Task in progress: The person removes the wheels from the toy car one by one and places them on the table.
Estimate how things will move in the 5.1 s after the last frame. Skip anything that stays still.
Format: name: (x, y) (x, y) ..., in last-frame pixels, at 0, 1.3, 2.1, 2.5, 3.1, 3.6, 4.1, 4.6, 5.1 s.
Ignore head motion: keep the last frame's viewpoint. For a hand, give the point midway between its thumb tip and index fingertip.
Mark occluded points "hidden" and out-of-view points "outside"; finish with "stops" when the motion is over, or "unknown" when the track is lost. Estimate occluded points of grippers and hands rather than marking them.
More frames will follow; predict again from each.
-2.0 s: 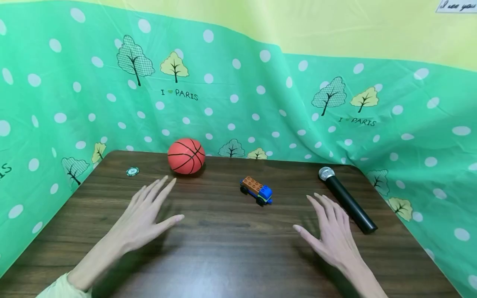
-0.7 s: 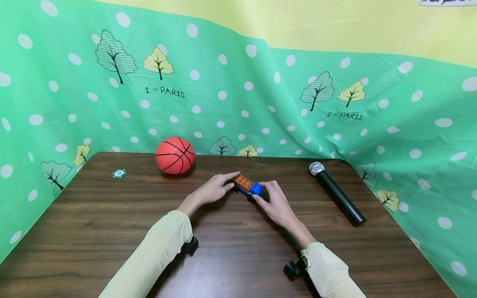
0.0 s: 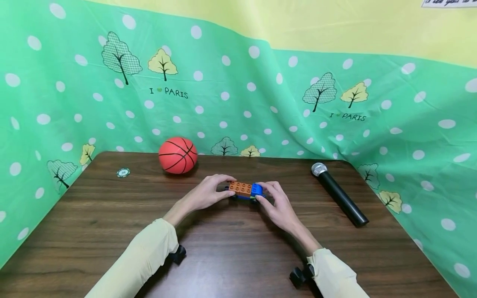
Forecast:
blue and orange toy car: (245, 190) (233, 199) (236, 202) (238, 207) stops
black toy wheel: (253, 202) (245, 210) (249, 198) (250, 199) (248, 197) (247, 193) stops
black toy wheel: (233, 199) (218, 211) (237, 219) (243, 223) stops
left hand: (243, 188) (244, 196) (248, 194) stops
right hand: (263, 192) (253, 197) (255, 194) stops

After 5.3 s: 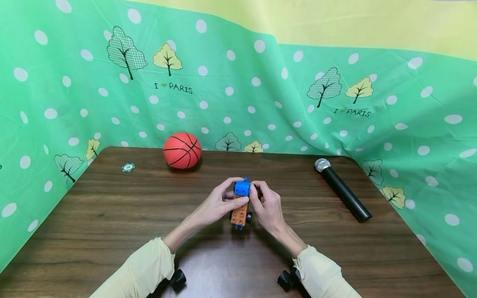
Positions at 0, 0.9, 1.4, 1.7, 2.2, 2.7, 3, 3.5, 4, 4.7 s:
blue and orange toy car: (241, 203) (241, 203) (241, 202) (240, 202) (240, 202) (240, 199) (239, 199) (235, 197) stops
black toy wheel: (252, 188) (253, 187) (253, 187) (253, 186) (252, 186) (253, 185) (253, 185) (260, 179) (264, 176) (264, 178)
black toy wheel: (249, 218) (250, 217) (250, 216) (249, 217) (248, 216) (248, 213) (247, 212) (243, 209) stops
left hand: (253, 191) (253, 190) (253, 190) (253, 190) (252, 189) (253, 188) (251, 186) (247, 185) stops
right hand: (259, 188) (258, 187) (258, 187) (258, 187) (257, 186) (256, 184) (258, 183) (266, 179) stops

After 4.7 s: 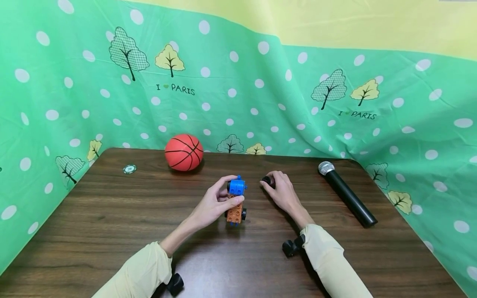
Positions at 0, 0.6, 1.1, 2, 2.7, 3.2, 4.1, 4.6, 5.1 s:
blue and orange toy car: (236, 201) (235, 201) (236, 200) (235, 196) (236, 194) (237, 192) stops
black toy wheel: (244, 214) (243, 214) (245, 213) (244, 208) (244, 207) (245, 204) hidden hidden hidden
right hand: (272, 180) (268, 182) (268, 179) (253, 196) (249, 203) stops

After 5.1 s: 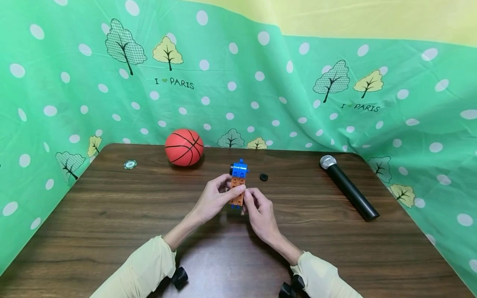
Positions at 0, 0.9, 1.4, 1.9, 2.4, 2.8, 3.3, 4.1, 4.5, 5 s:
right hand: (250, 197) (250, 194) (250, 195) (251, 195) (250, 192) (250, 194) (252, 196) (251, 195) (252, 196) (259, 189)

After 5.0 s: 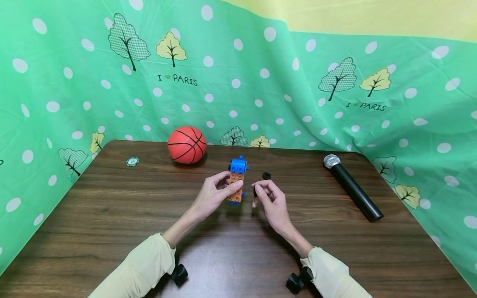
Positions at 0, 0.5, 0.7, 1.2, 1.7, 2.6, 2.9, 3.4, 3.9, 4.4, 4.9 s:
blue and orange toy car: (236, 180) (235, 181) (235, 181) (233, 181) (233, 181) (233, 182) (234, 182) (234, 182) (236, 185) (243, 197) (238, 188)
black toy wheel: (256, 190) (271, 182) (273, 180) (279, 176) stops
left hand: (248, 181) (246, 181) (245, 181) (244, 181) (244, 182) (245, 182) (245, 183) (246, 184) (247, 186) (254, 197) (243, 181)
right hand: (263, 188) (276, 181) (279, 180) (284, 175) (286, 175) (283, 176) (282, 176) (282, 176) (286, 171) (265, 172) (261, 181)

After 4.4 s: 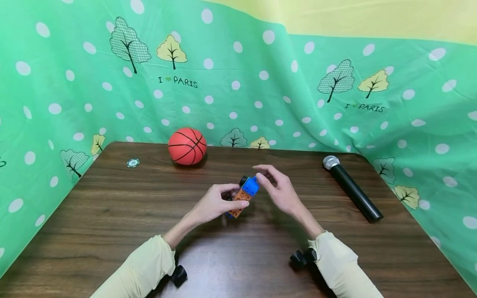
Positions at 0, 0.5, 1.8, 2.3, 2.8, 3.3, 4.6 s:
blue and orange toy car: (243, 197) (238, 188) (241, 196) (240, 198) stops
left hand: (254, 198) (243, 181) (247, 183) (247, 184) stops
right hand: (264, 172) (260, 182) (255, 179) (255, 181) (257, 183) stops

